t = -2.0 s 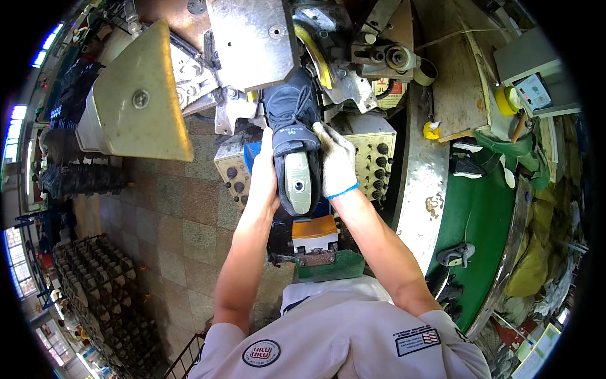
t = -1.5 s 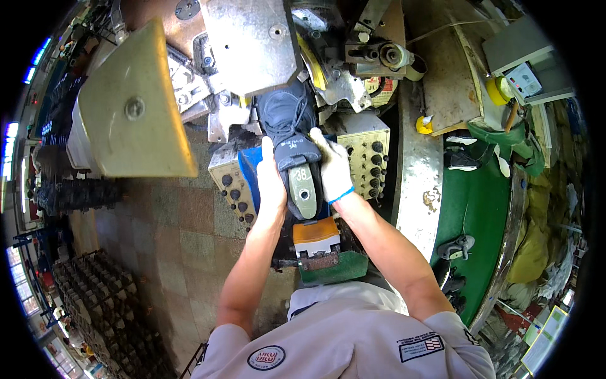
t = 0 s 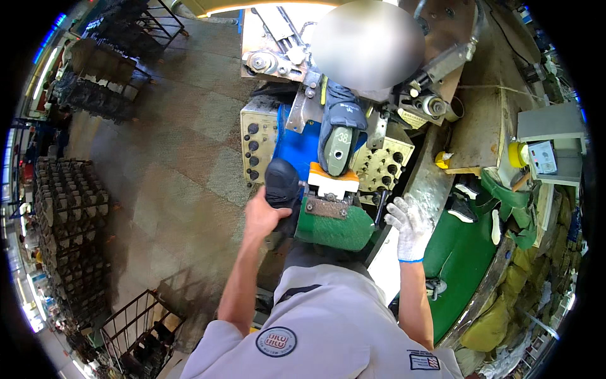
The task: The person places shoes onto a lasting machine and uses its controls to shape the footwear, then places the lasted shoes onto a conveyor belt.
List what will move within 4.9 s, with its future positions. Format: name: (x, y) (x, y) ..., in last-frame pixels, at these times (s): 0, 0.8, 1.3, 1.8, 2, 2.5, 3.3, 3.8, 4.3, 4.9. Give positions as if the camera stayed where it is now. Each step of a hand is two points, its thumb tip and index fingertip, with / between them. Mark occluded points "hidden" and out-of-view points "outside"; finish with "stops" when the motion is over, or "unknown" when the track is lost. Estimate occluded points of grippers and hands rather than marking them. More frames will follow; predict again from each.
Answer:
black shoe on a green last: (341, 125) (316, 92) (390, 202) (434, 317) (409, 328) stops
black shoe on a green last: (280, 194) (463, 299) (439, 329) (476, 337) (476, 337) hidden hidden hidden hidden hidden
black shoe on a green last: (460, 208) (460, 208) (460, 208) (460, 208) (460, 208) (460, 208) (424, 216) (363, 157) (342, 106) (339, 110)
left hand: (289, 211)/(274, 190) (335, 113)/(309, 113) (403, 217)/(399, 207) (435, 287)/(436, 271) (402, 212)/(402, 197) (335, 195)/(330, 187) (401, 167)/(395, 160) (337, 111)/(336, 112) (319, 85)/(319, 82) (314, 99)/(337, 111)
right hand: (415, 209)/(407, 197) (450, 288)/(442, 280) (431, 309)/(426, 314) (447, 324)/(445, 316) (427, 330)/(420, 331) (462, 238)/(453, 242) (434, 222)/(426, 213) (389, 152)/(383, 138) (359, 106)/(359, 98) (360, 112)/(351, 110)

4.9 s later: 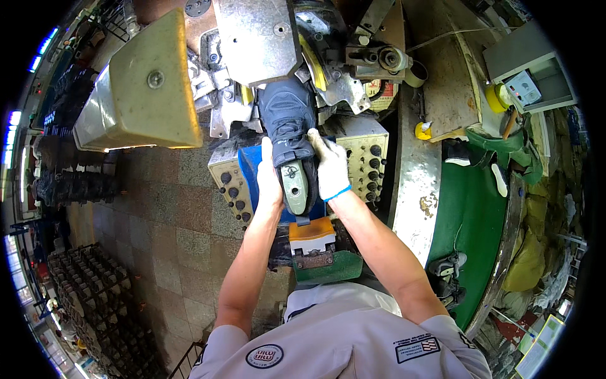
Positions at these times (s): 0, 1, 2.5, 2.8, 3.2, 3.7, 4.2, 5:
black shoe on a green last: (290, 144) (288, 152) (268, 154) (291, 205) (291, 205) hidden hidden hidden
black shoe on a green last: (457, 153) (457, 153) (429, 204) (355, 199) (308, 168) (294, 143) stops
left hand: (262, 142)/(289, 143) (272, 165)/(255, 151) (278, 169)/(258, 148) (313, 169)/(308, 155) (266, 145)/(261, 134) (266, 139)/(293, 141) (265, 136)/(295, 142) (269, 135)/(295, 134)
right hand: (313, 135)/(304, 135) (422, 200)/(412, 194) (437, 204)/(426, 194) (374, 186)/(359, 180) (333, 149)/(319, 144) (319, 125)/(305, 123) (318, 126)/(305, 126) (320, 124)/(311, 137)

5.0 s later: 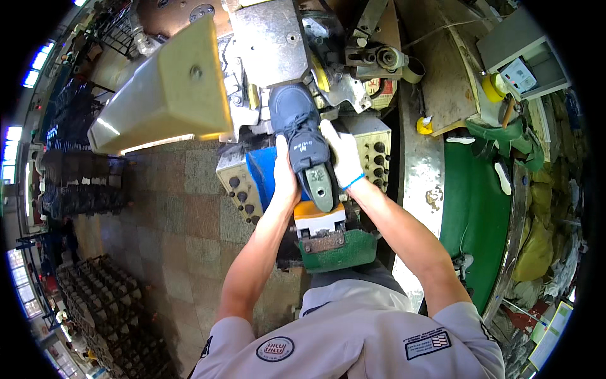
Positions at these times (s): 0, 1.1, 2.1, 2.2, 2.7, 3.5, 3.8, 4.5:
black shoe on a green last: hidden hidden (286, 235) (284, 239) (384, 250) (468, 260) stops
black shoe on a green last: (303, 145) (302, 147) (303, 154) (303, 154) (303, 154) (284, 152) (330, 191) (467, 244)
left hand: (276, 137)/(301, 135) (275, 143)/(297, 143) (289, 247)/(281, 241) (286, 252)/(277, 245) (311, 240)/(311, 237) (280, 154)/(275, 165) (326, 197)/(327, 189) (469, 217)/(461, 205)
right hand: (324, 124)/(317, 137) (322, 126)/(317, 142) (420, 197)/(407, 192) (419, 198)/(406, 193) (410, 226)/(393, 209) (464, 230)/(466, 228) (447, 220)/(436, 214) (490, 232)/(480, 219)

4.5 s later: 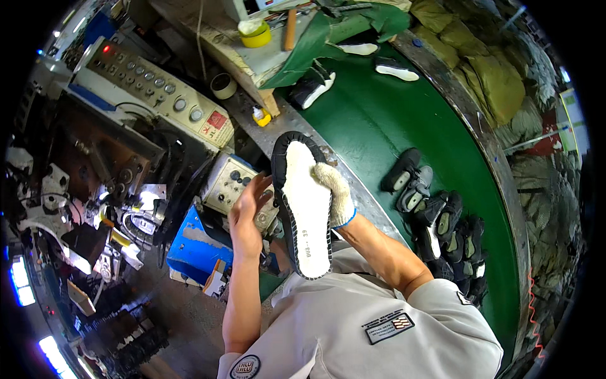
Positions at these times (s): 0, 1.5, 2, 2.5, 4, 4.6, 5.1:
black shoe on a green last: (303, 204) (399, 171) stops
black shoe on a green last: (396, 69) (393, 71) (357, 116) (221, 235) (164, 243) (165, 239) (158, 251)
left hand: (255, 195)/(264, 181) (229, 275)/(224, 277) (239, 253)/(234, 254) (194, 231)/(199, 228) (158, 251)/(168, 241) (159, 251)/(173, 238) (163, 255)/(155, 256)
right hand: (317, 168)/(296, 169) (389, 65)/(406, 81) (368, 123)/(358, 119) (228, 217)/(223, 214) (166, 226)/(166, 228) (168, 223)/(171, 227) (305, 163)/(302, 163)

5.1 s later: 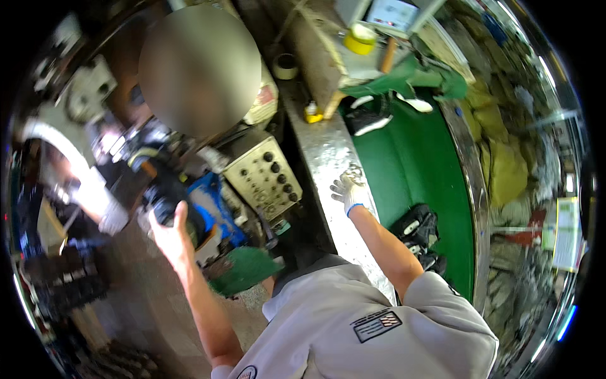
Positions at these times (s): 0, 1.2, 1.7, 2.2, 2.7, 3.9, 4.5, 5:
black shoe on a green last: (172, 201) (166, 198) (202, 232) (202, 232) hidden (235, 270) (194, 299) (344, 205)
black shoe on a green last: (367, 118) (368, 151) (242, 217) (181, 208) (167, 196) (176, 202) stops
left hand: (176, 208)/(161, 204) (176, 206)/(163, 204) (189, 228)/(183, 207) (153, 187)/(156, 189) (153, 200)/(172, 190) (242, 259)/(229, 249) (196, 307)/(189, 292) (168, 244)/(157, 240)
right hand: (343, 176)/(336, 174) (377, 151)/(365, 148) (261, 196)/(252, 196) (196, 183)/(192, 178) (183, 176)/(180, 175) (314, 183)/(298, 180) (292, 206)/(279, 202) (367, 171)/(356, 173)

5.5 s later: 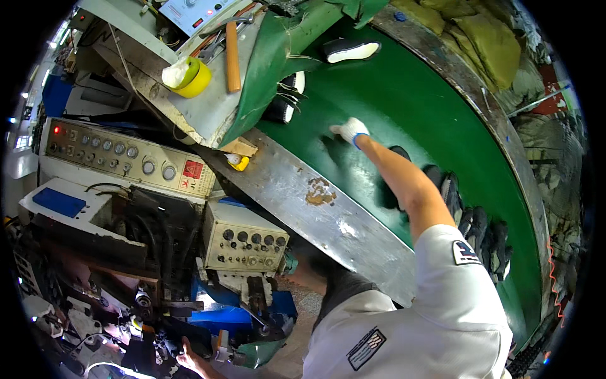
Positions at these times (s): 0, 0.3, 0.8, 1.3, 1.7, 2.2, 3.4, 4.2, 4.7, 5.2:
black shoe on a green last: (185, 343) (236, 326) (236, 326) (236, 326) (236, 326) hidden hidden hidden hidden hidden
black shoe on a green last: (279, 109) (278, 108) (278, 177) (207, 352) (187, 351) (170, 340) (175, 335) stops
left hand: (185, 339)/(188, 349) (219, 368)/(217, 368) (209, 353)/(210, 352) (198, 328)/(200, 323) (178, 334)/(177, 330) (174, 332)/(176, 319) (189, 320)/(192, 311) (173, 328)/(182, 317) (180, 324)/(186, 313) (190, 319)/(192, 312)
right hand: (331, 128)/(345, 130) (278, 105)/(284, 99) (307, 181)/(292, 172) (222, 319)/(217, 313) (189, 325)/(187, 320) (168, 315)/(167, 311) (179, 310)/(187, 313) (178, 310)/(176, 306) (180, 307)/(184, 310) (178, 311)/(186, 309)

